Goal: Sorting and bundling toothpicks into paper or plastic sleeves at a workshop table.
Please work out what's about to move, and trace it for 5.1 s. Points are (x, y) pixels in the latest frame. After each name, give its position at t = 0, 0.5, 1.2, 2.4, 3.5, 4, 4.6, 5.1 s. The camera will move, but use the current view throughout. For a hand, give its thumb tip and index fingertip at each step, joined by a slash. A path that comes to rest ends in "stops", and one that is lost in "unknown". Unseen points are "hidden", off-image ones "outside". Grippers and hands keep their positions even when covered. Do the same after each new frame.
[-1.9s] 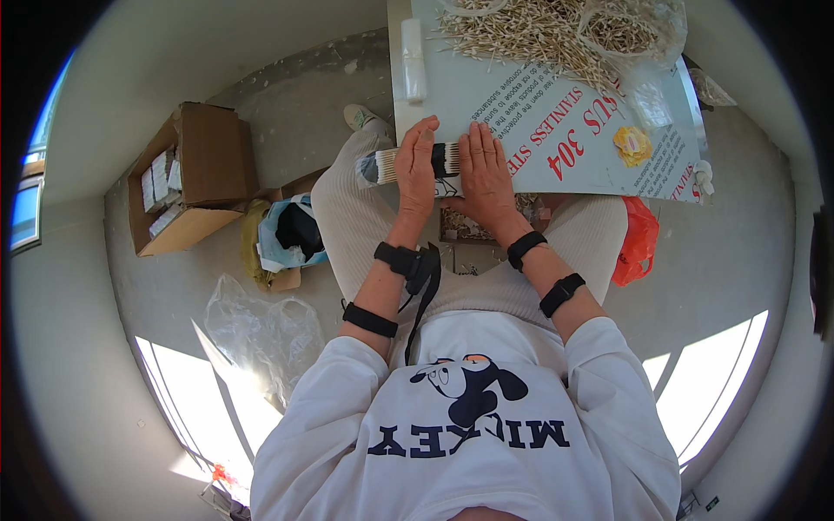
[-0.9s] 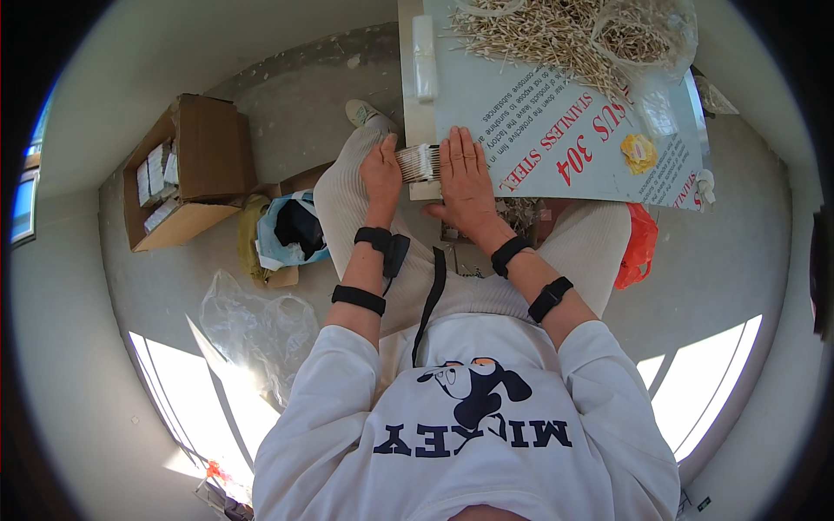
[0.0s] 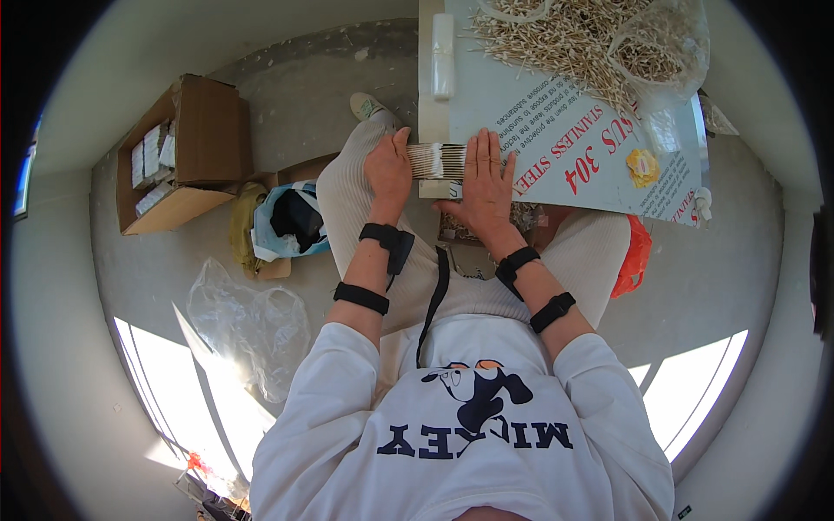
bundle of cotton swabs: (427, 162) (419, 160) (420, 160) (391, 160) (347, 149) (409, 136) (457, 135) (458, 138)
small clear plastic sleeve: (418, 160) (410, 161) (413, 161) (387, 160) (345, 150) (410, 139) (462, 141) (462, 145)
left hand: (404, 129)/(399, 143) (393, 128)/(391, 142) (386, 134)/(396, 150) (399, 158)/(390, 153) (342, 146)/(346, 144) (419, 130)/(429, 121) (440, 128)/(468, 123) (440, 134)/(473, 125)

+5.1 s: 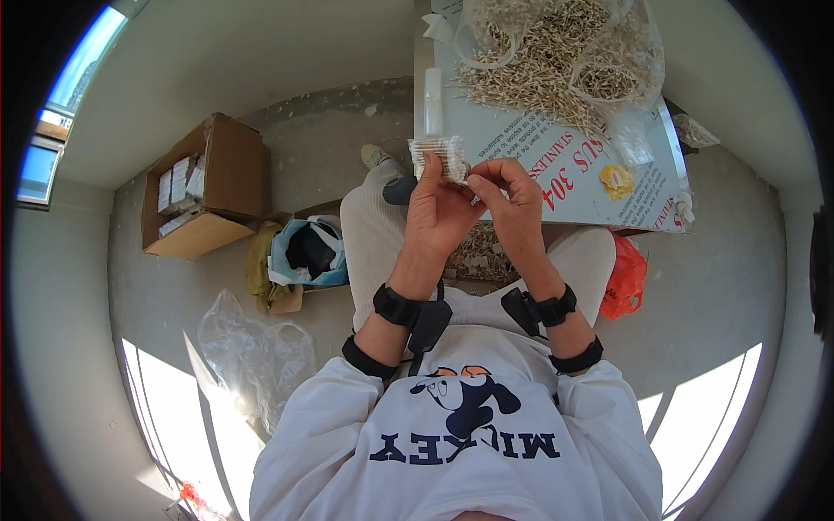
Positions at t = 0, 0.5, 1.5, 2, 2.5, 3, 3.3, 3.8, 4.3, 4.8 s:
bundle of cotton swabs: (438, 158) (448, 163) (496, 159) (489, 172) (486, 183) (524, 174) (539, 171) stops
small clear plastic sleeve: (438, 158) (448, 163) (496, 159) (489, 172) (486, 183) (520, 174) (533, 170) stops
left hand: (424, 155)/(450, 149) (436, 158)/(460, 153) (494, 174)/(496, 158) (482, 185)/(483, 171) (475, 180)/(474, 169) (499, 160)/(502, 159) (507, 159)/(514, 153) (514, 150)/(517, 149) (521, 161)/(520, 155) (523, 180)/(523, 159)
right hand: (474, 180)/(476, 176) (475, 172)/(479, 172) (512, 155)/(522, 155) (483, 194)/(494, 168) (486, 195)/(493, 178) (545, 149)/(532, 159) (567, 144)/(549, 154) (567, 141)/(548, 158) stops

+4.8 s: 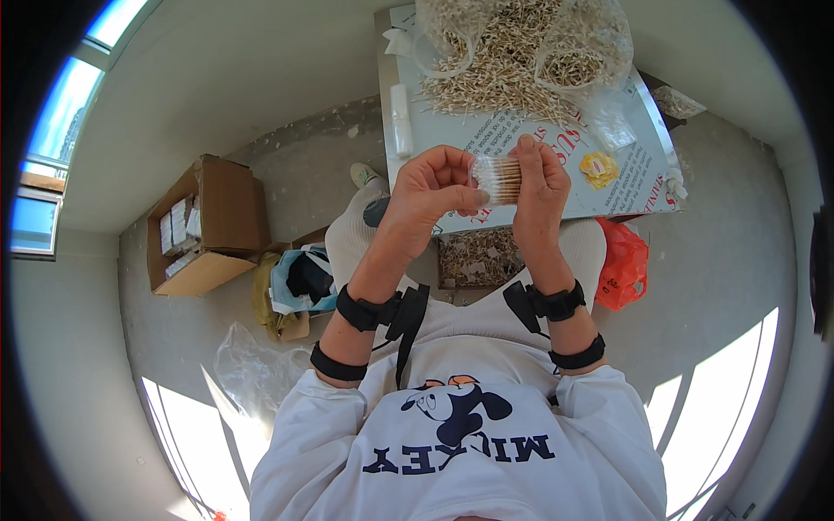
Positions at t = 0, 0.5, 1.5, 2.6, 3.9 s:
bundle of cotton swabs: (502, 180) (496, 180) (466, 161) (475, 181) (449, 212)
small clear plastic sleeve: (495, 180) (489, 180) (466, 158) (475, 181) (447, 208)
left hand: (480, 191)/(479, 168) (464, 165)/(465, 166) (468, 167)/(473, 152) (473, 190)/(475, 168) (452, 214)/(458, 199)
right hand: (529, 138)/(513, 159) (524, 143)/(508, 160) (504, 156)/(502, 156) (480, 189)/(480, 173) (594, 169)/(603, 173)

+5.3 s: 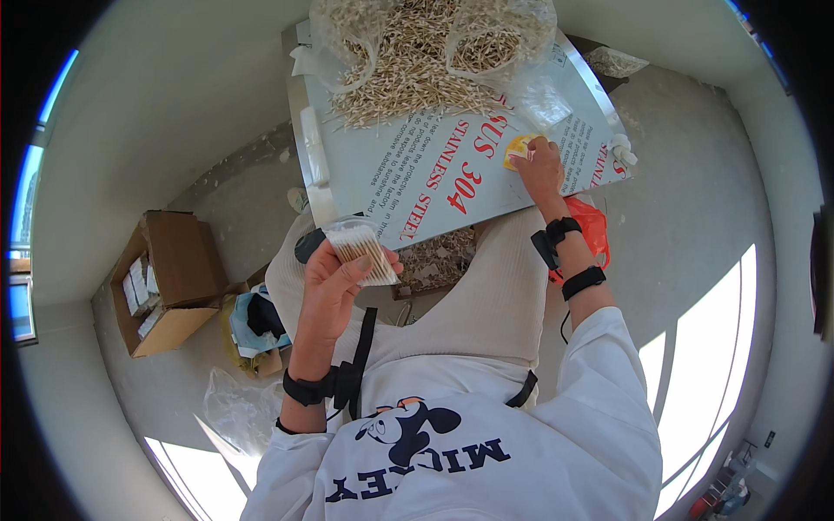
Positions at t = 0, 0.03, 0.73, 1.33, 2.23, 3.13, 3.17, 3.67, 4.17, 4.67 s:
bundle of cotton swabs: (362, 255) (362, 255) (381, 262) (372, 284) (371, 293) (363, 236) (364, 236) (383, 234) (376, 243) (375, 245)
small clear plastic sleeve: (360, 251) (360, 251) (381, 257) (373, 279) (372, 288) (363, 232) (363, 231) (371, 238) (369, 243) (367, 245)
yellow paper label: (520, 150) (520, 148) (467, 147) (393, 220) (394, 249) (365, 210) (367, 209) (363, 229) (361, 239) (361, 242)
left hand: (367, 258)/(371, 235) (367, 257)/(371, 235) (387, 264)/(394, 243) (377, 293)/(389, 265) (375, 302)/(388, 274) (352, 250)/(364, 222) (353, 250)/(365, 222) (346, 236)/(331, 229) (348, 239)/(334, 234) (348, 246)/(331, 236)
right hand: (516, 162)/(535, 150) (515, 161)/(532, 149) (476, 138)/(480, 136) (401, 210)/(405, 209) (398, 234)/(402, 229) (360, 280)/(359, 231) (360, 276)/(360, 228) (380, 256)/(386, 234) (372, 259)/(370, 243) (370, 265)/(367, 245)

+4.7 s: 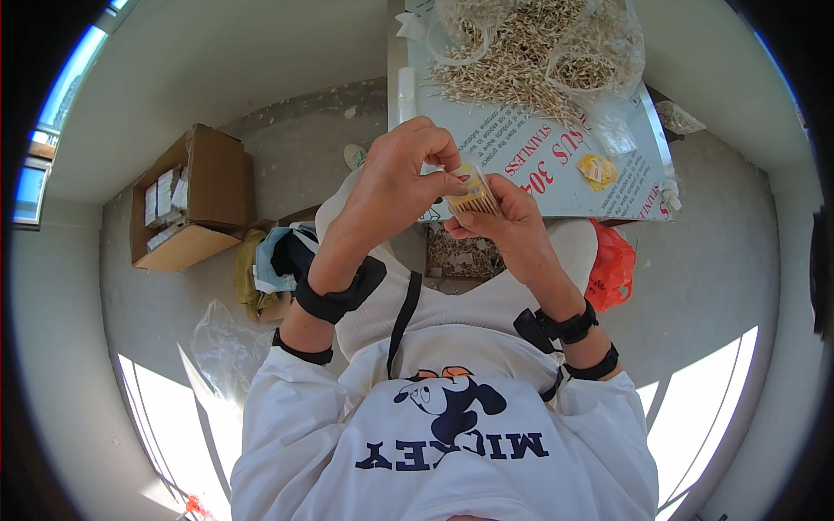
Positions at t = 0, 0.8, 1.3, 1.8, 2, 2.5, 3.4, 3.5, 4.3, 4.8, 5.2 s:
bundle of cotton swabs: (473, 195) (475, 187) (479, 185) (499, 149) (522, 110) (483, 166) (500, 179) (501, 180) (514, 180) (509, 186) (497, 198)
small clear plastic sleeve: (472, 191) (474, 183) (479, 182) (499, 149) (522, 110) (483, 166) (498, 175) (499, 176) (511, 177) (507, 183) (497, 192)
yellow paper label: (467, 186) (474, 191) (478, 195) hidden hidden hidden hidden hidden (522, 188) (516, 195) (498, 208)
left hand: (459, 184)/(446, 170) (453, 181)/(451, 157) (449, 176)/(453, 170) (470, 150)/(475, 126) (491, 135)/(503, 93) (478, 171)/(480, 149) (485, 144)/(489, 129) (485, 147)/(487, 137) (476, 161)/(476, 132) (474, 164)/(475, 143) (480, 173)/(497, 153)
right hand: (464, 212)/(464, 195) (461, 205)/(463, 193) (463, 206)/(463, 181) (475, 172)/(476, 145) (500, 130)/(501, 96) (486, 177)/(491, 155) (495, 197)/(498, 180) (493, 200)/(498, 183) (506, 195)/(503, 175) (505, 202)/(502, 179) (514, 182)/(526, 166)

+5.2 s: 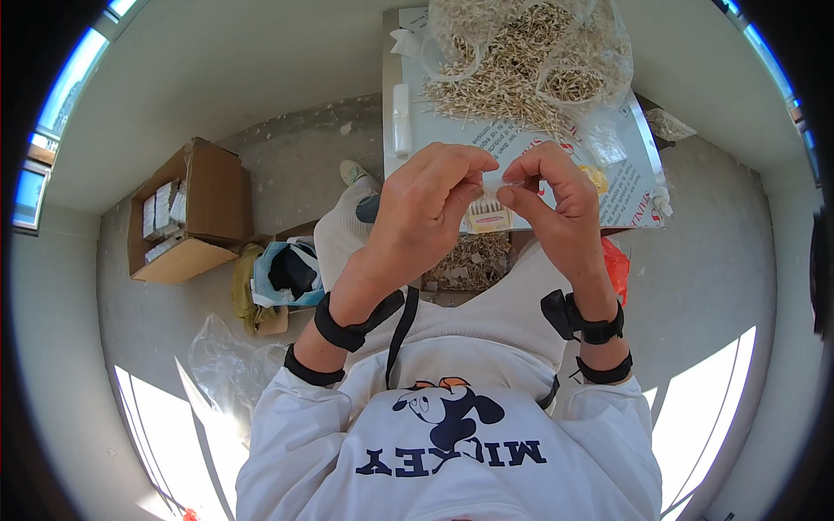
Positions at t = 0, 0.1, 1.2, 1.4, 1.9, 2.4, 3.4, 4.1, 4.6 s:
small clear plastic sleeve: (487, 204) (482, 209) (488, 200) (487, 207) (479, 218) (488, 214) (489, 208) (479, 218) (485, 222)
left hand: (471, 186)/(486, 167) (468, 188)/(486, 171) (464, 193)/(463, 179) (462, 193)/(460, 186) (464, 200)/(472, 193) (467, 200)/(474, 188) (460, 195)/(460, 195) (468, 194)/(470, 193) (453, 213)/(456, 208)
right hand: (504, 195)/(514, 178) (505, 198)/(515, 189) (516, 200)/(523, 200) (514, 201)/(522, 200) (495, 209)/(505, 203) (472, 238)/(480, 221) (472, 231)/(490, 221) (465, 241)/(476, 227) (472, 239)/(482, 228)

